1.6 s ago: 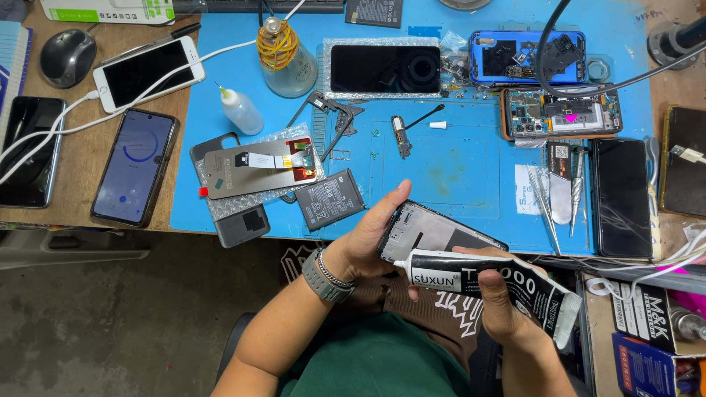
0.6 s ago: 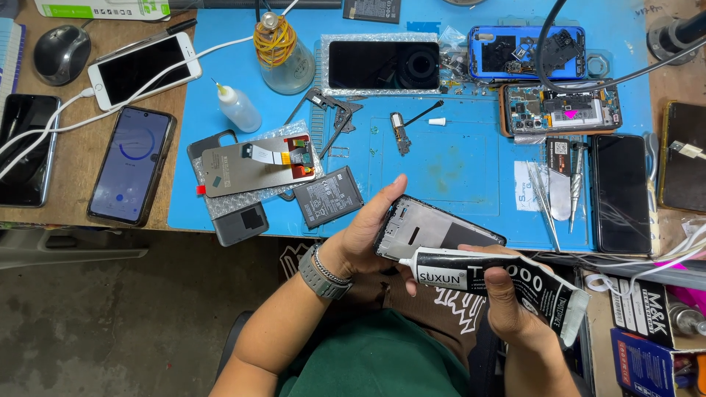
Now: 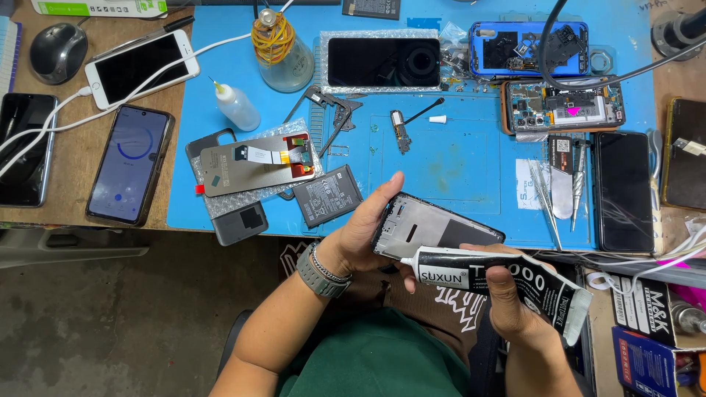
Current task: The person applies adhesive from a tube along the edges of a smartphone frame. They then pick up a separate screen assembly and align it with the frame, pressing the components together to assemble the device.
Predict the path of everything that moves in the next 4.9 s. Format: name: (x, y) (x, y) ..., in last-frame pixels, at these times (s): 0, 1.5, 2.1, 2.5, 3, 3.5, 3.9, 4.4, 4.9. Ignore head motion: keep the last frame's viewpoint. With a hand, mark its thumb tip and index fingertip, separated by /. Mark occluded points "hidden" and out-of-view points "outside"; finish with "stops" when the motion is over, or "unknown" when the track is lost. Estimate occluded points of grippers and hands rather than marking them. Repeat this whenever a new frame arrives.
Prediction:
black and white adhesive tube: (498, 280) (504, 281) (508, 281) (510, 282) (516, 283) (520, 283) (523, 284) (525, 281) (526, 280)
silver and black phone frame: (436, 234) (431, 231) (430, 229) (428, 229) (427, 227) (425, 225) (423, 223) (419, 221) (414, 219)
left hand: (401, 174)/(451, 234) (392, 170)/(446, 224) (388, 169)/(445, 224) (384, 168)/(446, 225) (381, 167)/(445, 222) (377, 166)/(443, 218) (374, 164)/(441, 214) (367, 162)/(436, 212) (360, 162)/(431, 209)
right hand: (490, 262)/(465, 252) (499, 263)/(471, 251) (503, 263)/(477, 252) (506, 263)/(480, 252) (510, 265)/(484, 253) (514, 263)/(489, 252) (514, 268)/(493, 247) (520, 262)/(496, 257) (519, 262)/(500, 249)

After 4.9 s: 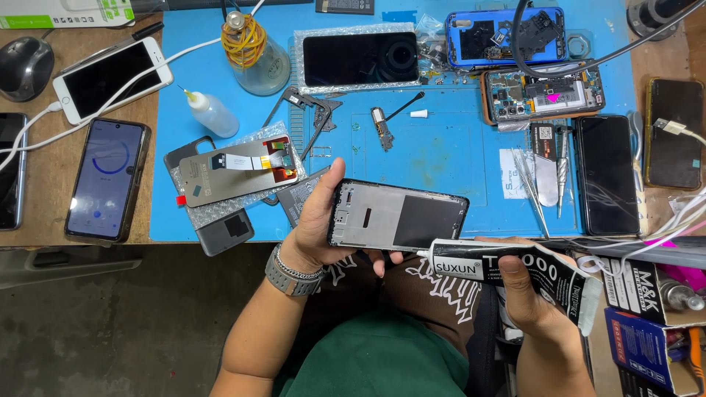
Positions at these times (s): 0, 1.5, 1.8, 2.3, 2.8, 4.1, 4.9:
black and white adhesive tube: (512, 271) (523, 267) (525, 267) (527, 267) (532, 266) (542, 266) (545, 266)
silver and black phone frame: (397, 217) (388, 214) (388, 213) (385, 213) stops
left hand: (339, 163)/(413, 206) (325, 158)/(405, 199) (324, 158)/(404, 199) (320, 159)/(401, 198) (318, 158)/(399, 197) stops
right hand: (504, 254)/(485, 241) (516, 255)/(506, 241) (520, 257)/(522, 258) (524, 260)/(530, 238) (527, 260)/(541, 231) (539, 257)/(555, 236) (541, 256)/(545, 243)

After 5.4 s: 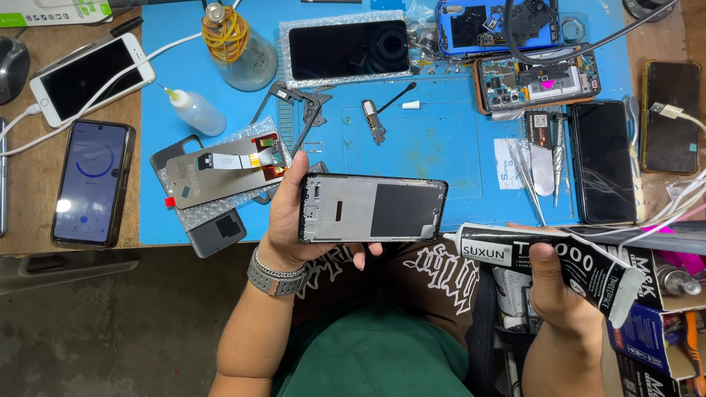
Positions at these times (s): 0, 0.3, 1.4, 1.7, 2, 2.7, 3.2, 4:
black and white adhesive tube: (544, 256) (542, 254) (683, 262) (653, 269) (613, 266) (564, 259) (549, 232) (514, 216)
silver and black phone frame: (372, 208) (372, 209) (428, 185) (442, 180) (442, 187) (424, 181) stops
small white tube cap: (410, 105) (410, 105) (410, 105) (410, 105) (410, 105) (410, 105) (410, 105) (429, 203)
left hand: (300, 154)/(390, 189) (300, 154)/(389, 189) (375, 175)/(437, 165) (399, 182)/(445, 173) (393, 216)/(423, 220) (365, 246)/(396, 240) (398, 121)/(392, 130) (428, 203)/(426, 211)
right hand: (537, 244)/(541, 221) (533, 244)/(533, 223) (704, 254)/(649, 212) (669, 258)/(620, 232) (622, 253)/(580, 239) (575, 246)/(536, 236) (568, 227)/(520, 203) (525, 203)/(481, 196)

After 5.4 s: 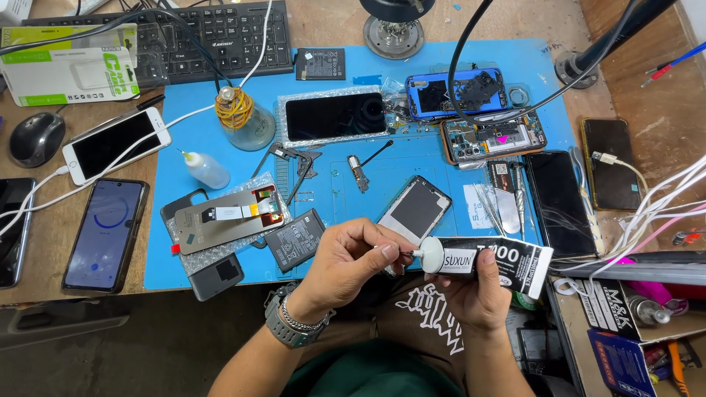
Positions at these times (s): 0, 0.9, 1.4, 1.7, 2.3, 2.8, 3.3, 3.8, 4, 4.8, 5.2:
black and white adhesive tube: (485, 261) (482, 265) (463, 265) (462, 264) (460, 266) (476, 278) (479, 269) (471, 272) (469, 271) (459, 269) (459, 269)
left hand: (394, 250)/(392, 255) (371, 247)/(372, 257) (381, 267)/(387, 259) (382, 266)/(387, 260) (377, 265)/(381, 263) (373, 253)/(369, 260) (378, 262)/(374, 260) (381, 272)/(382, 259) (380, 270)/(382, 261) (381, 273)/(381, 266) (381, 273)/(382, 267)
right hand: (489, 251)/(453, 245) (479, 255)/(444, 250) (469, 253)/(434, 253) (467, 253)/(432, 252) (467, 254)/(432, 252) (474, 269)/(448, 249) (477, 261)/(442, 256) (473, 259)/(436, 255) (475, 259)/(439, 253) (466, 257)/(430, 257) (467, 257)/(428, 258)

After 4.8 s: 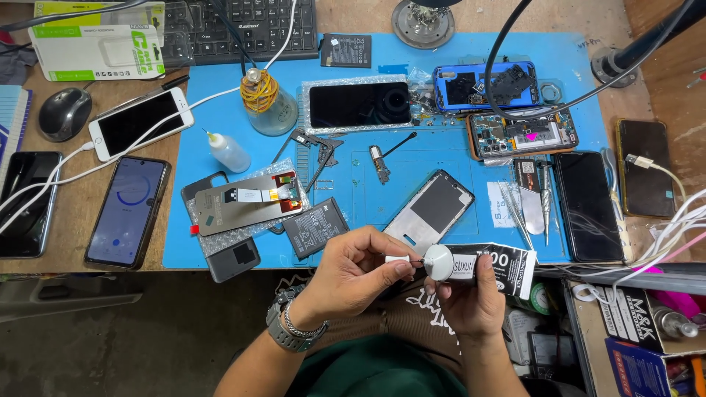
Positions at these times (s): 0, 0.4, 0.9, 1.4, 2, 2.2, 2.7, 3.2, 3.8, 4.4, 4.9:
black and white adhesive tube: (481, 267) (481, 267) (480, 267) (496, 263) (477, 272) (496, 311) outside outside hidden hidden hidden
silver and black phone frame: (426, 217) (426, 217) (426, 217) (426, 217) (426, 217) (426, 217) (426, 217) (426, 217) (426, 217) (429, 260) (449, 259)
small white tube cap: (397, 259) (397, 259) (393, 257) (415, 237) (428, 259) hidden hidden hidden hidden hidden hidden
left hand: (406, 265)/(406, 259) (406, 265)/(407, 260) (404, 261)/(402, 259) (417, 248)/(418, 223) (425, 261)/(429, 257) (428, 289)/(431, 292) (534, 359)/(562, 356) (507, 344)/(516, 296) (423, 278)/(394, 213) (424, 315)/(379, 234) (441, 359)/(382, 241)
right hand: (488, 256)/(451, 253) (490, 256)/(449, 254) (489, 257)/(448, 254) (489, 258)/(469, 243) (476, 264)/(456, 259) (496, 301)/(476, 282) outside/(577, 381) outside (521, 343)/(545, 320) (455, 281)/(431, 246) (473, 286)/(427, 245)

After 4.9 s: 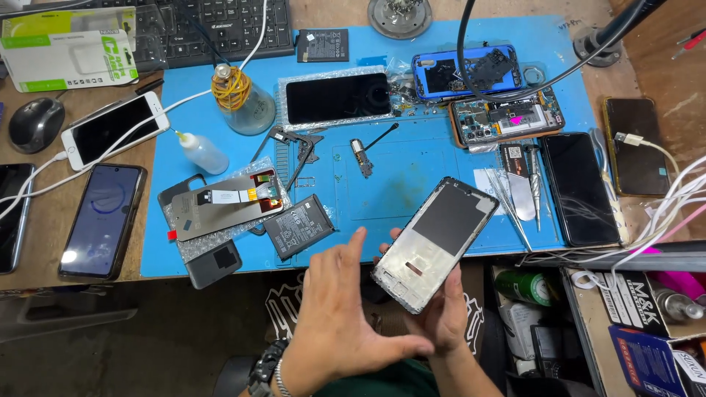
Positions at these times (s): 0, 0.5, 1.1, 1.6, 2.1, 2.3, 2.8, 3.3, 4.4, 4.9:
silver and black phone frame: (435, 245) (392, 317) (295, 293) (137, 328) (159, 306) (164, 304) (147, 310) (219, 294) (275, 271) (295, 270)
screen assembly with flex cable: (226, 204) (226, 204) (226, 204) (225, 203) (225, 195) (232, 198) (262, 196) (448, 239) (471, 248) (405, 259)
left hand: (428, 346)/(362, 228) (342, 314)/(415, 265) (229, 307)/(300, 233) (61, 375)/(131, 269) (93, 332)/(147, 253) (103, 326)/(143, 252) (71, 339)/(140, 251) (147, 315)/(233, 237) (266, 315)/(267, 225) (294, 321)/(289, 228)
right hand: (457, 269)/(411, 232) (441, 314)/(355, 322) (389, 286)/(365, 293) (244, 229)/(222, 175) (237, 221)/(212, 169) (219, 191)/(222, 183) (257, 183)/(261, 191) (461, 236)/(426, 206) (448, 298)/(446, 210) (382, 322)/(387, 219)

